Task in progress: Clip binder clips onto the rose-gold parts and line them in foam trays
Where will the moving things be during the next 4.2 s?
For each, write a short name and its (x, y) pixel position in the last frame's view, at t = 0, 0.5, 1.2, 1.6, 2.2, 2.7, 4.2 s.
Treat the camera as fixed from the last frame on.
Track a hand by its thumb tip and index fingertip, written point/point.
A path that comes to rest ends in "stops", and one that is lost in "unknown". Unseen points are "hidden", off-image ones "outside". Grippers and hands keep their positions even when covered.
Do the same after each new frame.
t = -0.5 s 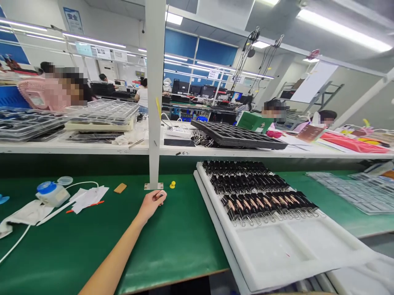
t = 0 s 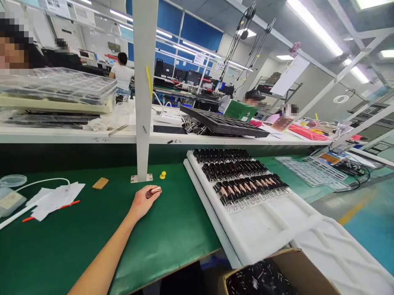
rose-gold watch case: (155, 192) (157, 190) (150, 184) (152, 188) (153, 193) (152, 191) hidden
black binder clip: hidden (331, 265) (163, 189) (161, 192) (160, 193) (158, 191) hidden
left hand: (160, 192)/(159, 188) (162, 191)/(159, 186) (151, 184)/(149, 180) (153, 186)/(152, 182) (156, 191)/(155, 187) (156, 190)/(153, 184) unknown

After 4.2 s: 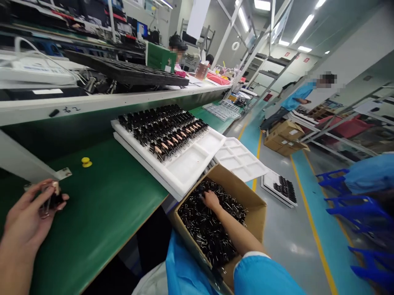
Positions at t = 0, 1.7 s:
right hand: (202, 198)/(204, 196) (192, 206)/(182, 208)

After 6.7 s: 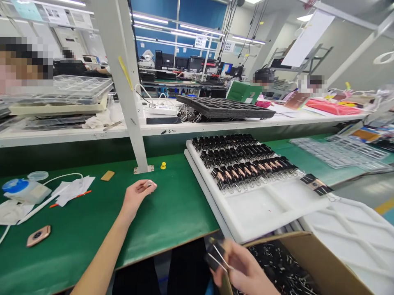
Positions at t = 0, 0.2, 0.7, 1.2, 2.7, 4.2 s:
rose-gold watch case: (150, 184) (159, 185) (151, 185) (158, 189) (153, 182) (152, 184)
black binder clip: (215, 255) (184, 197) (167, 189) (166, 188) (152, 192) (149, 195)
left hand: (156, 186)/(154, 183) (163, 183)/(162, 181) (152, 182)/(152, 181) (159, 186)/(156, 185) (158, 182)/(156, 178) (156, 183)/(154, 179)
right hand: (235, 278)/(223, 271) (191, 201)/(186, 196) (172, 186)/(167, 188) (172, 188)/(166, 187) (249, 273)/(246, 276) (177, 205)/(182, 202)

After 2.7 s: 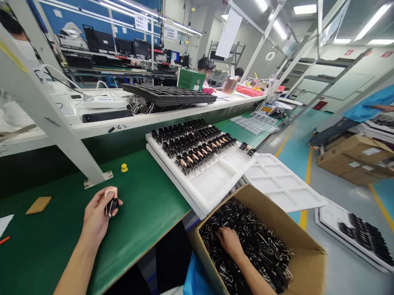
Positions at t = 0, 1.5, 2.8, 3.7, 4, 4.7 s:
rose-gold watch case: (111, 193) (110, 196) (118, 202) (121, 204) (121, 204) (217, 164)
black binder clip: (112, 205) (109, 210) (107, 207) (111, 209) (110, 209) (211, 158)
black binder clip: hidden (141, 201) (132, 198) (130, 200) (130, 199) (224, 172)
left hand: (117, 191)/(114, 187) (114, 193)/(113, 189) (123, 200)/(123, 194) (129, 204)/(130, 194) (128, 204)/(130, 194) (110, 190)/(119, 183)
right hand: (219, 232)/(218, 235) (144, 209)/(150, 203) (141, 188)/(137, 185) (138, 191)/(136, 182) (138, 190)/(136, 182) (223, 172)/(225, 167)

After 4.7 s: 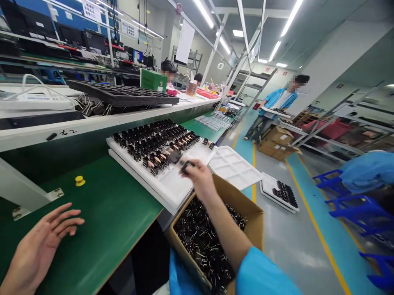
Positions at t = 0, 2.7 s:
rose-gold watch case: (181, 161) (198, 150)
black binder clip: (175, 157) (194, 148)
black binder clip: (187, 167) (201, 153)
left hand: (56, 214)/(70, 203) (66, 211)/(68, 205)

